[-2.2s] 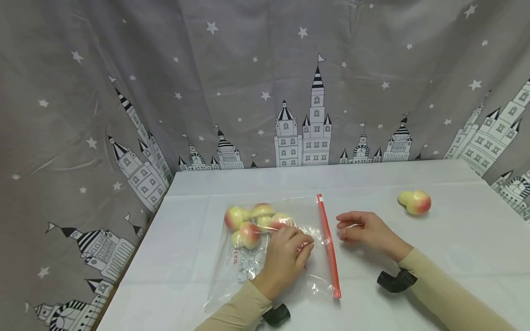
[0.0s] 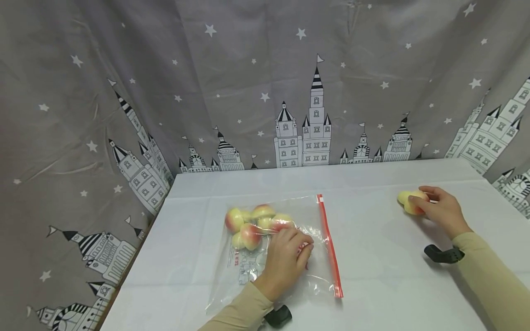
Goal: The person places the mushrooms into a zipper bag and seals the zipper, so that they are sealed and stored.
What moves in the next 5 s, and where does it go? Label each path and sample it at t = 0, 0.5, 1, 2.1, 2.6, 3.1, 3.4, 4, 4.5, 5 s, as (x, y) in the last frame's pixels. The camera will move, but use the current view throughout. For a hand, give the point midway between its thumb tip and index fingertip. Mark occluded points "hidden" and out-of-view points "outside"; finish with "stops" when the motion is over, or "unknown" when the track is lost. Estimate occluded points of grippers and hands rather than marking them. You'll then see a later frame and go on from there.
yellow and red mushroom: (413, 202) (409, 204) (379, 212) (340, 227) (326, 231) (319, 238) (317, 238) (312, 234) (309, 235) (307, 236)
right hand: (405, 192) (400, 194) (369, 203) (329, 219) (320, 227) (312, 232) (308, 233) (300, 230) stops

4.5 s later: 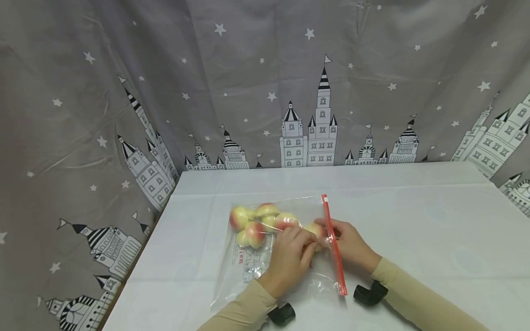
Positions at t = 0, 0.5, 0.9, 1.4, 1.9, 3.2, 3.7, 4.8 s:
right hand: (306, 230) (304, 233) (303, 235) (303, 238) (302, 238) (338, 221) (339, 219) (331, 223)

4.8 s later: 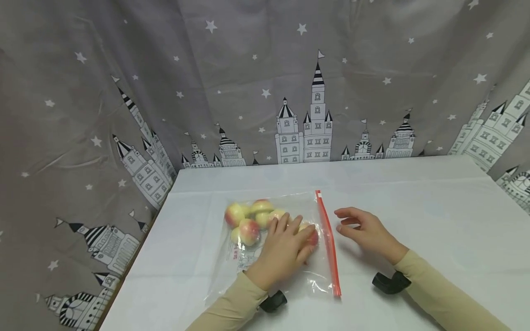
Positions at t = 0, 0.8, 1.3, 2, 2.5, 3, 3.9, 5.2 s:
left hand: (304, 235) (310, 211) (309, 215) (310, 217) (312, 213) (310, 217) (302, 229) (304, 223)

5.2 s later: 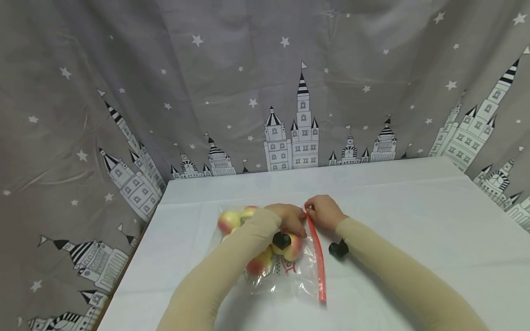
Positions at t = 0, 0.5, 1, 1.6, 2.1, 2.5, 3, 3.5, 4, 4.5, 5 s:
left hand: (295, 228) (292, 229) (291, 221) stops
right hand: (297, 209) (299, 207) (299, 208) (299, 210) (300, 216) (301, 222) (303, 230) (303, 237) (304, 245) (304, 252) (306, 262)

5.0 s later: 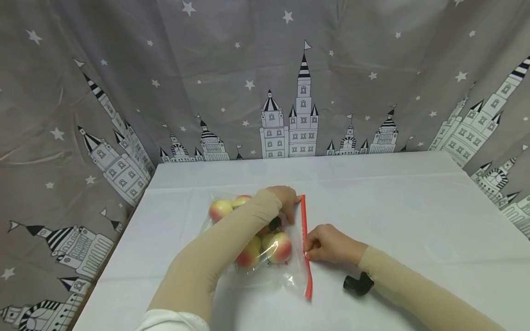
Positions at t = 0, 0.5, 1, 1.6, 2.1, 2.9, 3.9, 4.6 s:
clear zipper bag with red seal: (256, 243) (255, 244) (255, 244) (255, 244) (256, 245) (258, 250) (262, 252) (294, 251)
yellow and red mushroom: (248, 254) (248, 254) (248, 254) (248, 254) (248, 254) (248, 254) (247, 258) (284, 254)
yellow and red mushroom: (277, 247) (277, 247) (277, 247) (277, 247) (277, 247) (277, 247) (266, 268) (305, 266)
right hand: (299, 256) (299, 271) (301, 286) (302, 297) (304, 297) (313, 298) (262, 238) (293, 232)

